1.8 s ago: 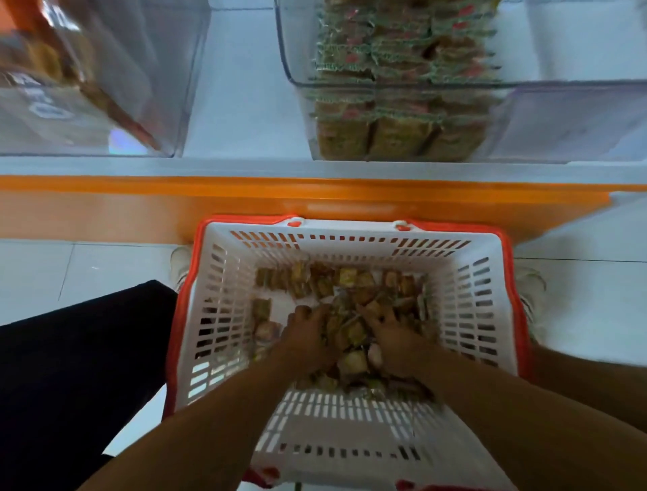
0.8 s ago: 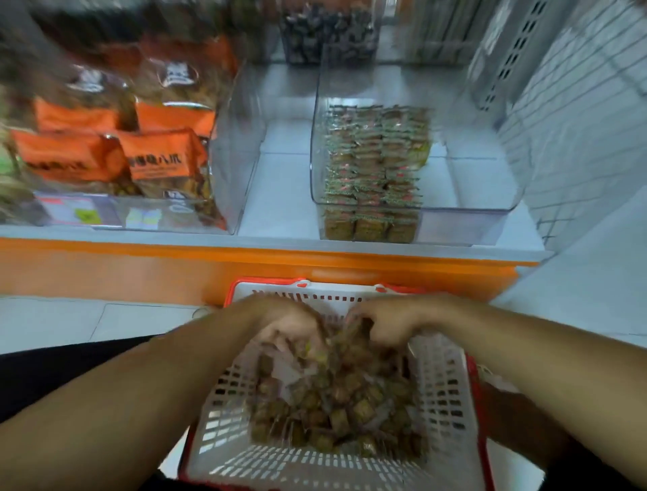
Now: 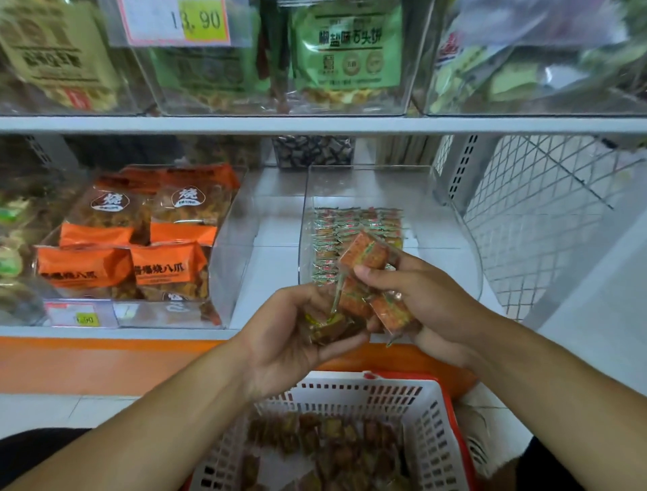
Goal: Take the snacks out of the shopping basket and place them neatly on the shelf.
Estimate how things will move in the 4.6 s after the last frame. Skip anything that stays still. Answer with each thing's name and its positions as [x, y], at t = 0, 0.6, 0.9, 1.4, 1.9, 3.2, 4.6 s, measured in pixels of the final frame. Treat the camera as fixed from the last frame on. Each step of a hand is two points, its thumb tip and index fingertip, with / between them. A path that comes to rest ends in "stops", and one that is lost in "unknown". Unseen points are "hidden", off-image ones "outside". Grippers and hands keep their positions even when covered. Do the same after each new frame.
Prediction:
handful of small wrapped snack cakes: [349, 301] [340, 296] [330, 301] [333, 293] [321, 298] [327, 303] [343, 324]
left hand: [336, 313]/[364, 302] [341, 291]/[355, 289] [321, 272]/[352, 278] [324, 259]/[351, 268] [321, 249]/[353, 266] [322, 260]/[355, 268] [337, 268]/[371, 309]
right hand: [352, 269]/[348, 254] [356, 284]/[365, 250] [352, 314]/[334, 276] [379, 272]/[369, 239] [358, 293]/[326, 260] [350, 292]/[345, 269] [376, 361]/[349, 299]

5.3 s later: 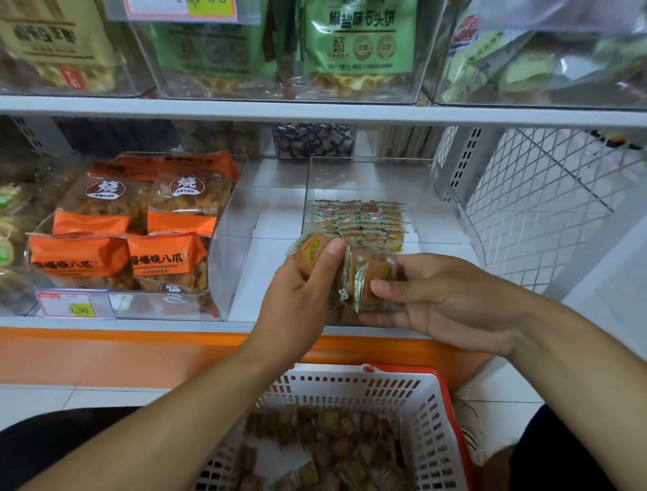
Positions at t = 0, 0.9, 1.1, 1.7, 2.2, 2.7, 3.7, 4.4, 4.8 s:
handful of small wrapped snack cakes: [339, 273] [341, 273] [346, 276] [352, 306] [340, 274] [341, 264] [406, 259] [402, 263] [405, 271]
left hand: [338, 236]/[363, 252] [348, 231]/[362, 255] [353, 236]/[369, 259] [352, 243]/[377, 283] [303, 232]/[338, 228] [319, 247]/[331, 212] [379, 301]/[371, 257] [378, 316]/[372, 271] [375, 321]/[371, 274]
right hand: [370, 289]/[341, 277] [403, 258]/[415, 217] [398, 259]/[416, 221] [376, 229]/[368, 230] [346, 311]/[349, 266] [345, 311]/[340, 258] [422, 281]/[415, 243] [416, 284]/[416, 227] [414, 256]/[420, 245]

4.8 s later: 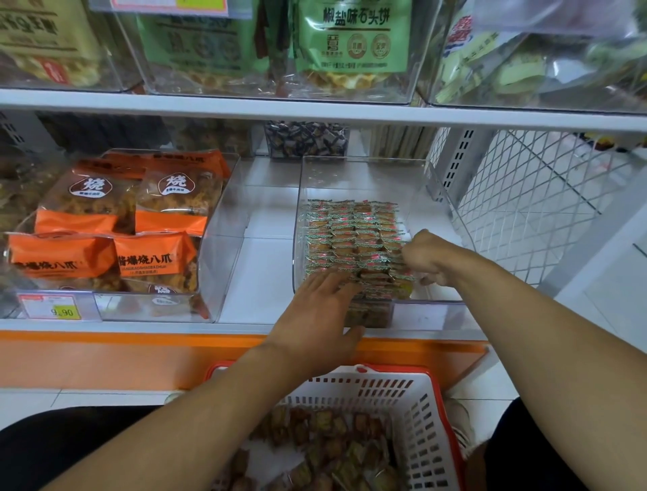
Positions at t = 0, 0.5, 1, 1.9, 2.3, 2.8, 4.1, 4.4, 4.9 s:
handful of small wrapped snack cakes: hidden hidden outside outside outside [321, 467] [345, 281] [326, 274] [314, 262]
left hand: [368, 322]/[364, 274] [355, 321]/[362, 292] outside/[274, 489] outside outside [309, 485]/[317, 464] [346, 304]/[352, 275] [324, 273]/[349, 267] [316, 228]/[336, 241]
right hand: [407, 256]/[413, 246] [397, 222]/[382, 198] outside/[332, 490] outside outside [337, 483]/[327, 473] [375, 251]/[383, 234] [370, 286]/[350, 278] [369, 280]/[346, 278]

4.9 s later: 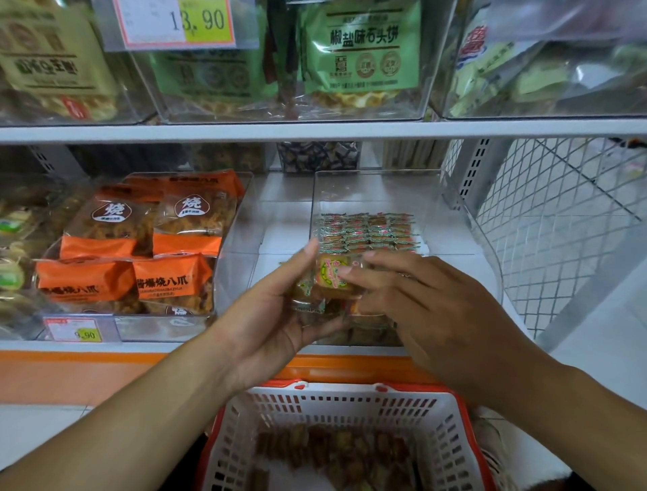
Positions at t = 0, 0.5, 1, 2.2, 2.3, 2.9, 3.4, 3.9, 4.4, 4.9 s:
handful of small wrapped snack cakes: [329, 283] [341, 281] [339, 285] [357, 299] [357, 300] [352, 297] [365, 275] [358, 281] [359, 291] [365, 301]
left hand: [329, 249]/[350, 260] [336, 268]/[328, 261] [353, 265]/[328, 248] [372, 281]/[366, 279] [371, 281]/[366, 280] [361, 264]/[368, 276] [351, 279]/[372, 264] [371, 294]/[353, 278] [370, 299]/[357, 274] [367, 304]/[361, 284]
right hand: [386, 301]/[362, 300] [380, 282]/[370, 258] [371, 282]/[349, 279] [441, 307]/[433, 277] [440, 306]/[439, 260] [373, 279]/[370, 242] [388, 272]/[375, 244] [379, 279]/[360, 264] [408, 268]/[396, 239] [445, 302]/[423, 304]

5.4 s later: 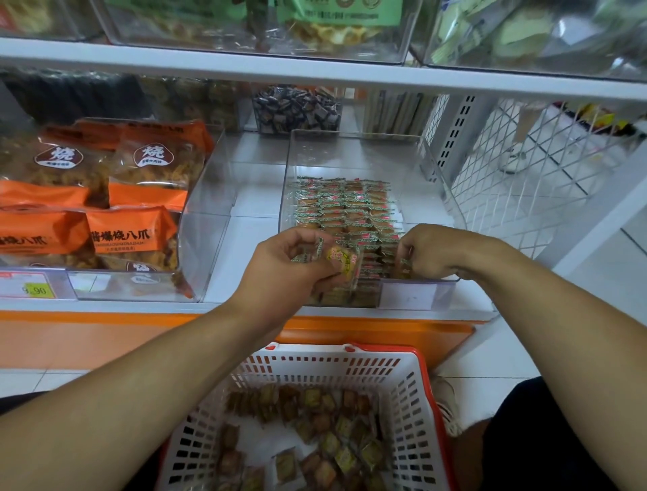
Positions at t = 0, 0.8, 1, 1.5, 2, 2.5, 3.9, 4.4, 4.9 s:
handful of small wrapped snack cakes: [337, 262] [331, 226] [331, 229] [387, 198] [391, 187] [388, 189] [395, 202] stops
handful of small wrapped snack cakes: hidden hidden hidden hidden hidden hidden [317, 472] [317, 472] [292, 465]
left hand: [339, 265]/[335, 247] [319, 228]/[315, 210] [314, 225]/[319, 216] [374, 223]/[353, 190] [374, 257]/[365, 224] [370, 256]/[362, 249] [279, 461]/[282, 440] outside/[254, 455] outside/[277, 481]
right hand: [422, 264]/[397, 264] [352, 223]/[338, 219] [341, 231]/[321, 227] [381, 213]/[383, 198] [402, 196]/[400, 190] [401, 199]/[394, 169] [336, 419]/[325, 415] outside/[325, 440] [311, 485]/[308, 456]

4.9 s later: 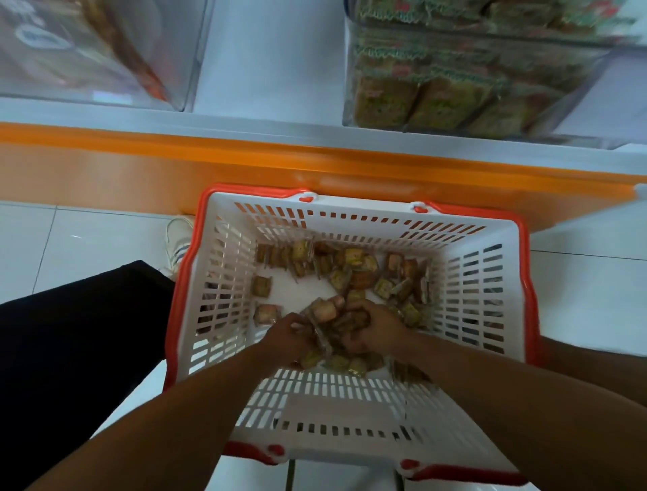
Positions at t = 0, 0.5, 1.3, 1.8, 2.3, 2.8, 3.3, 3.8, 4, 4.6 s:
handful of small wrapped snack cakes: [332, 329] [349, 359] hidden hidden hidden hidden hidden hidden hidden hidden
left hand: [315, 342]/[312, 330] [333, 365]/[338, 360] [443, 238]/[422, 148] outside outside unknown
right hand: [348, 339]/[344, 313] [364, 344]/[340, 320] [413, 232]/[391, 49] unknown

